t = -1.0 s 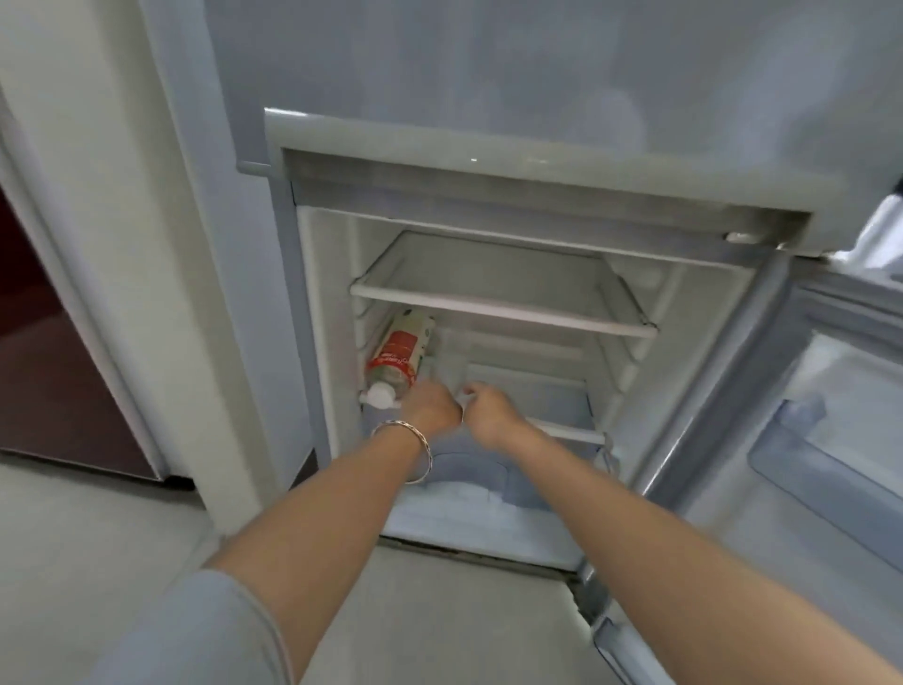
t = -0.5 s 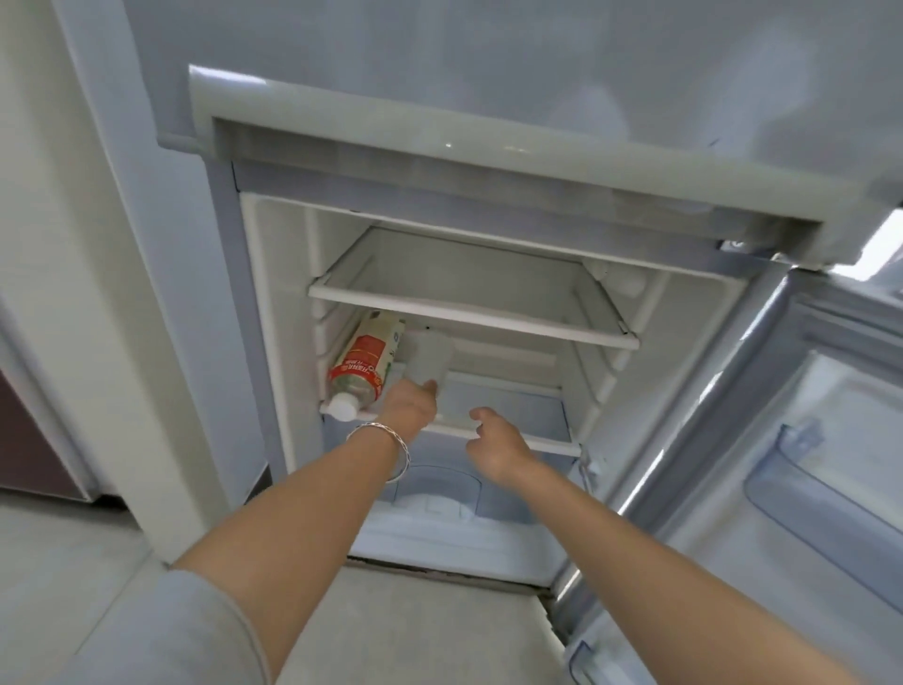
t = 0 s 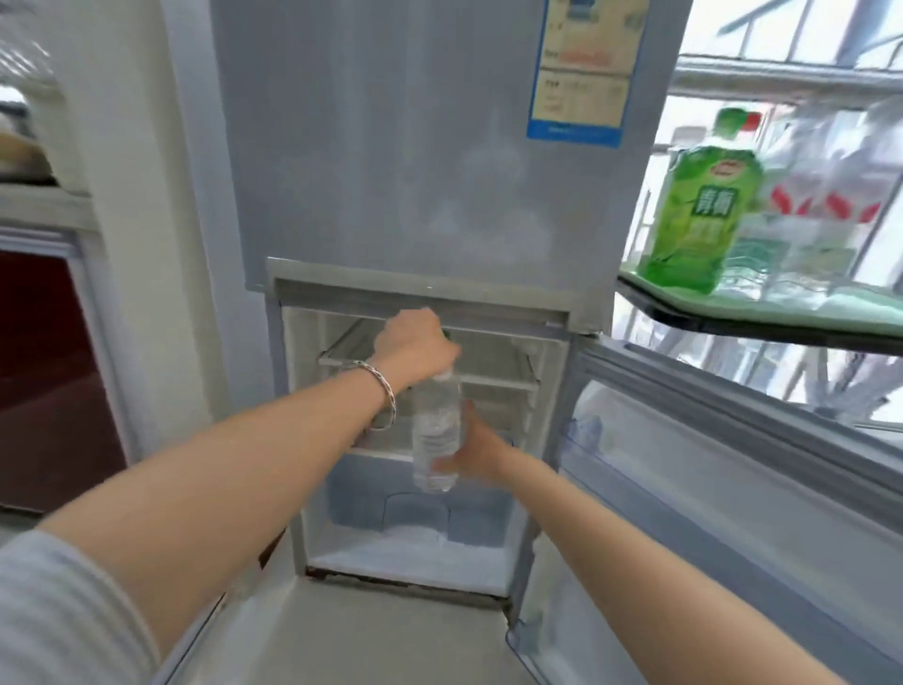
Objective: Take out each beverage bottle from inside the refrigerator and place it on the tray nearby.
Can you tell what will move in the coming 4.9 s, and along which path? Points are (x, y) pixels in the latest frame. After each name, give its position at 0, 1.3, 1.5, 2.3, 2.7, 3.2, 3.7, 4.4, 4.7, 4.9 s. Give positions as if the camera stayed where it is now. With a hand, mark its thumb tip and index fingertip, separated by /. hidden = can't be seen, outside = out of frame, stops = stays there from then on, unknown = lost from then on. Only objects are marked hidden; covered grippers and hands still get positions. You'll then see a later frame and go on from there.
clear water bottle with green cap: (436, 421) outside outside (894, 222) stops
green grape tea bottle with white and red label: (353, 405) (353, 405) (353, 405) (353, 405) (353, 405) (362, 409) (381, 412) (758, 161) (808, 117) (763, 167)
left hand: (449, 349)/(433, 351) outside/(877, 262) outside/(879, 269) (520, 339)/(509, 371) (385, 425)/(377, 427) (368, 441)/(359, 442) (382, 377)/(367, 386) outside (835, 146)/(761, 154) (786, 174)/(732, 195)
right hand: (434, 466)/(456, 402) (884, 258)/outside (892, 267)/(902, 261) (503, 347)/(505, 354) (400, 458)/(408, 431) (414, 470)/(414, 456) (437, 459)/(440, 433) (684, 301)/(723, 251) (731, 223)/(777, 196) (703, 255)/(741, 231)

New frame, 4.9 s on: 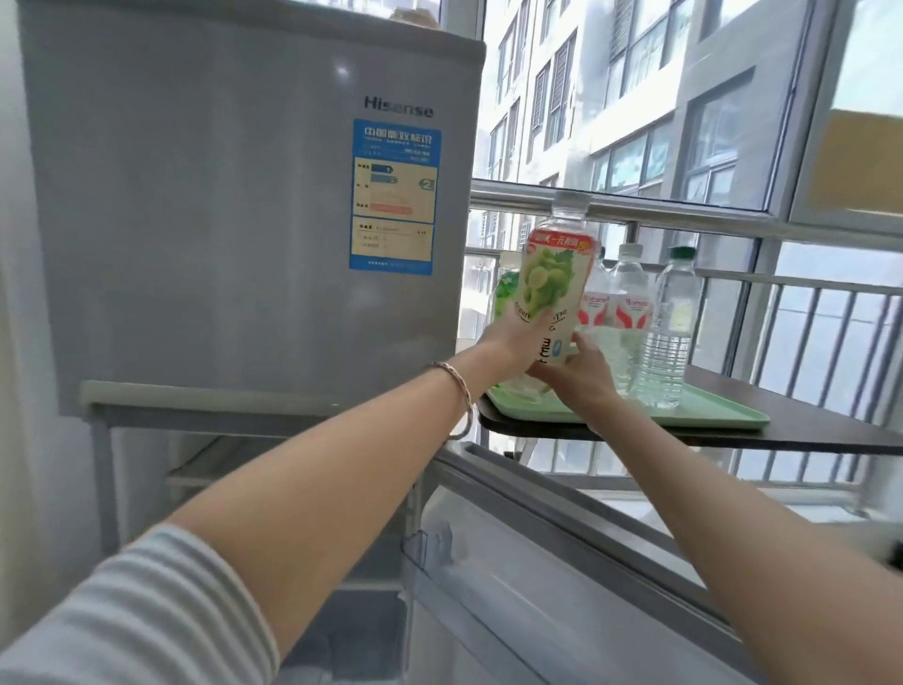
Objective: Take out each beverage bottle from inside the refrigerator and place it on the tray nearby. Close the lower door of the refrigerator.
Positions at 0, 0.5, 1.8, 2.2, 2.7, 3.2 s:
green grape tea bottle with white and red label: (547, 294) (532, 306) (516, 311) stops
gray lower refrigerator door: (593, 621) (593, 621) outside outside (322, 621) (340, 604)
left hand: (557, 303)/(534, 313) (525, 352)/(505, 350) (408, 593)/(416, 520) (162, 565)/(222, 474) (157, 506)/(158, 435) (185, 518)/(162, 431)
right hand: (514, 366)/(548, 342) (554, 371)/(569, 356) (464, 594)/(421, 587) (267, 570)/(277, 525) (211, 561)/(240, 454) (203, 559)/(254, 440)

